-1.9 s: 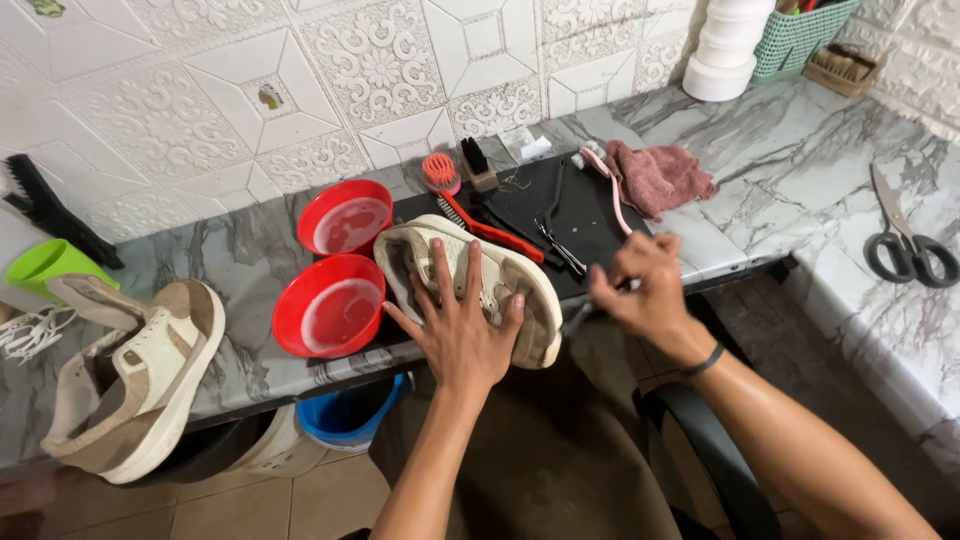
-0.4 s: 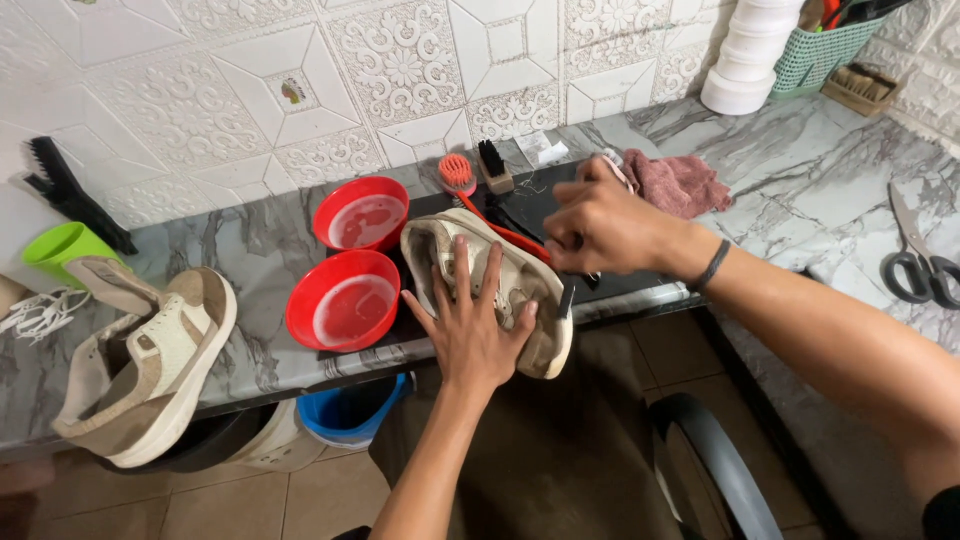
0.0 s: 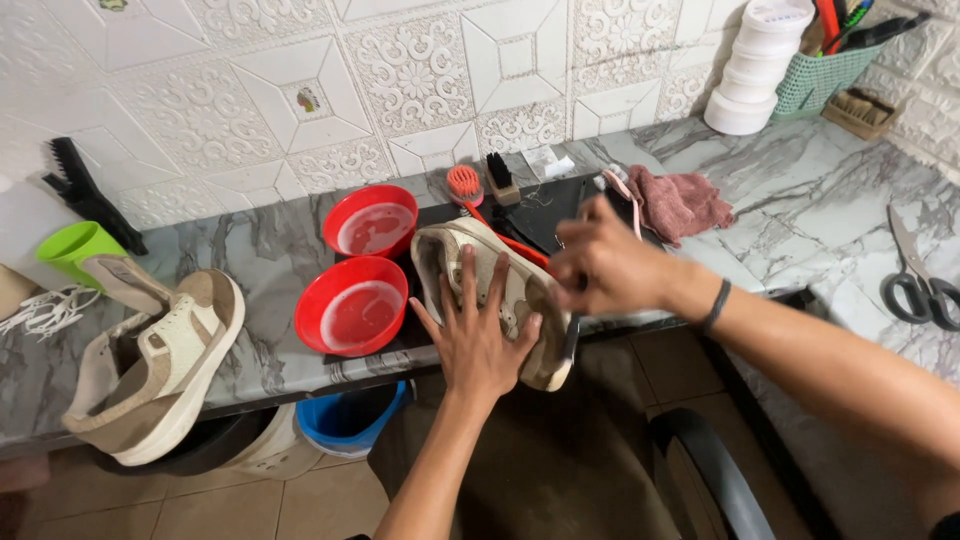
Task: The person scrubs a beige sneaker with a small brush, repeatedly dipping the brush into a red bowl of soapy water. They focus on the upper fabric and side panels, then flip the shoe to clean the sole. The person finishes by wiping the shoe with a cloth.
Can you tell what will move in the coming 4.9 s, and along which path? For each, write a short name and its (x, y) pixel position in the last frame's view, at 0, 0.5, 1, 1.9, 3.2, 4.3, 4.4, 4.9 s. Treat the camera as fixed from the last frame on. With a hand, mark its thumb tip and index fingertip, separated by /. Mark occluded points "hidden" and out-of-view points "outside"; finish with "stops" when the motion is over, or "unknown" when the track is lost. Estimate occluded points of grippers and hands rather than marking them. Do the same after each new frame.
small black scrubbing brush: (574, 320) (494, 196) (410, 225) (547, 215) (621, 332) (631, 322) (624, 325) (645, 311)
left hand: (540, 315)/(503, 255) (540, 312)/(501, 254) (549, 307)/(510, 269) (556, 305)/(515, 254) (568, 297)/(521, 260) stops
right hand: (546, 299)/(583, 292) (492, 188)/(510, 185) (414, 218)/(408, 216) (566, 222)/(554, 207) (614, 301)/(640, 319) (630, 297)/(652, 314) (619, 300)/(641, 318) (643, 284)/(665, 304)

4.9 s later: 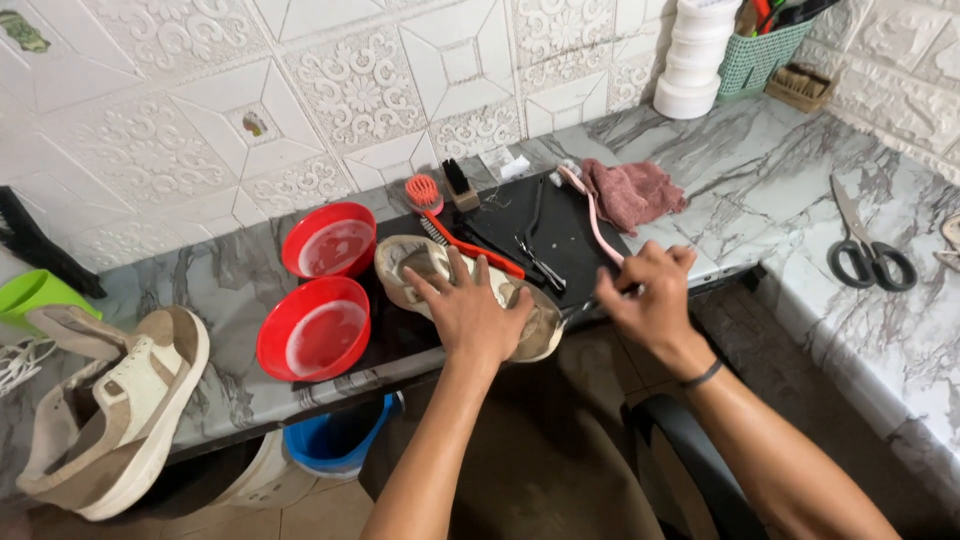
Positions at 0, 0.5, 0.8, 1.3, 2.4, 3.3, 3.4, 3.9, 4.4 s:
small black scrubbing brush: (605, 301) (593, 306) (606, 299) (628, 291) (622, 296) (607, 319) (603, 337) (626, 308) (604, 315)
left hand: (528, 290)/(479, 261) (529, 290)/(480, 261) (528, 291)/(480, 262) (516, 303)/(466, 263) (511, 313)/(469, 264) stops
right hand: (601, 276)/(624, 293) (594, 276)/(614, 295) (598, 276)/(618, 294) (614, 269)/(636, 289) (608, 273)/(627, 294) (605, 299)/(623, 323) (603, 307)/(622, 335) (613, 287)/(632, 309) (597, 287)/(617, 308)

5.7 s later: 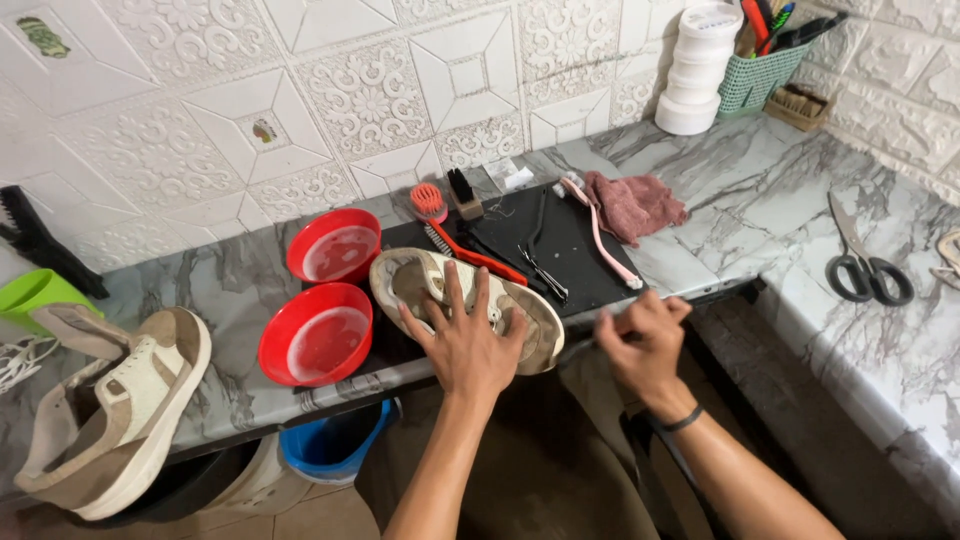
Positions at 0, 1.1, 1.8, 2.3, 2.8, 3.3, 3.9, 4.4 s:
beige and white sneaker: (468, 307) (473, 305) (478, 318) (403, 446) (453, 477) (512, 505) (520, 500) (509, 508)
small black scrubbing brush: (600, 342) (672, 315) (619, 223) (358, 289) (350, 308) (553, 355) (538, 355) (533, 364)
left hand: (517, 315)/(482, 276) (511, 313)/(483, 263) (470, 294)/(432, 343) (351, 434)/(354, 484) (386, 463)/(409, 474) (502, 495)/(512, 506) (528, 486)/(498, 534) (517, 515)/outside
right hand: (600, 312)/(620, 339) (662, 293)/(681, 318) (638, 235)/(630, 221) (384, 279)/(373, 275) (381, 290)/(364, 287) (535, 334)/(569, 337) (517, 333)/(558, 331) (519, 339)/(551, 355)

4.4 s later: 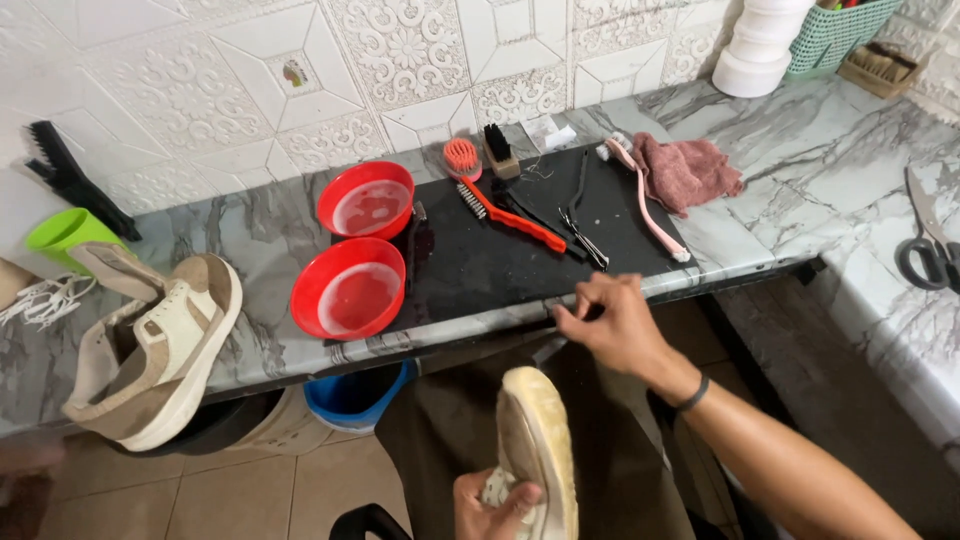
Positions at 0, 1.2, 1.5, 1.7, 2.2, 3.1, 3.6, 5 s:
small black scrubbing brush: (569, 333) (557, 389) (555, 370) (554, 412) (562, 383) (607, 321) (559, 416) (551, 422)
left hand: (542, 480)/(507, 515) (532, 431)/(541, 444) (539, 430)/(521, 481) (542, 432)/(549, 447) (537, 427)/(545, 429) (534, 432)/(543, 443) (514, 417)/(526, 426) (516, 410)/(525, 434)
right hand: (555, 307)/(589, 325) (526, 360)/(570, 358) (525, 335)/(568, 338) (528, 382)/(563, 382) (547, 345)/(586, 356) (603, 290)/(636, 308) (532, 395)/(563, 392) (544, 400)/(559, 403)

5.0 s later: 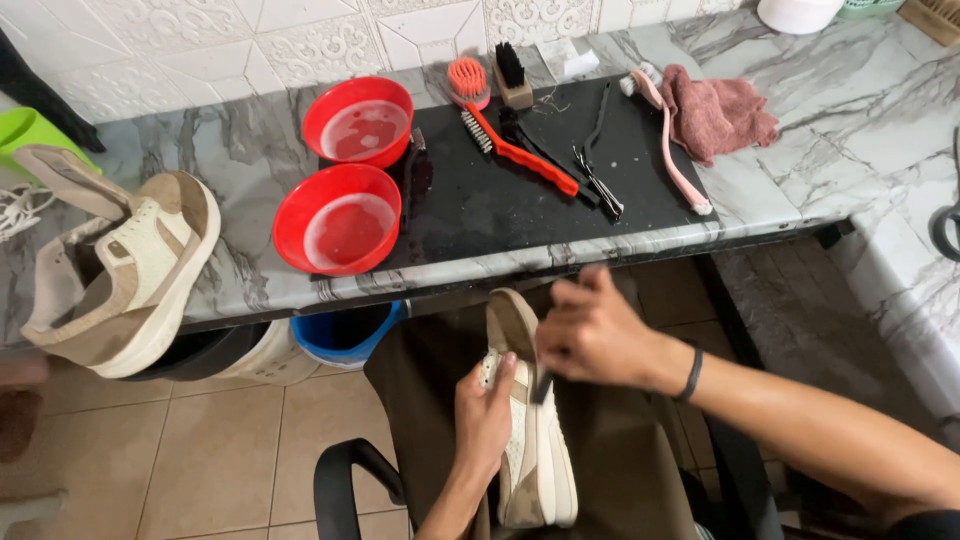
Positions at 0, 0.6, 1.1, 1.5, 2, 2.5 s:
beige and white sneaker: (528, 413) (530, 417) (498, 380) (481, 340) (499, 313) (525, 333)
small black scrubbing brush: (546, 369) (554, 409) (720, 170) (764, 54) (569, 340) (580, 248)
pink cloth: (718, 114) (718, 114) (718, 114) (729, 84) (563, 291) (583, 288)
left hand: (511, 355)/(517, 380) (515, 357)/(520, 378) (478, 351)/(448, 359) (472, 337)/(472, 322) (498, 308)/(509, 322) (544, 331)/(546, 339)
right hand: (541, 347)/(556, 351) (540, 379)/(570, 390) (691, 158)/(709, 172) (752, 81)/(746, 96) (560, 338)/(565, 307) (560, 272)/(565, 226)

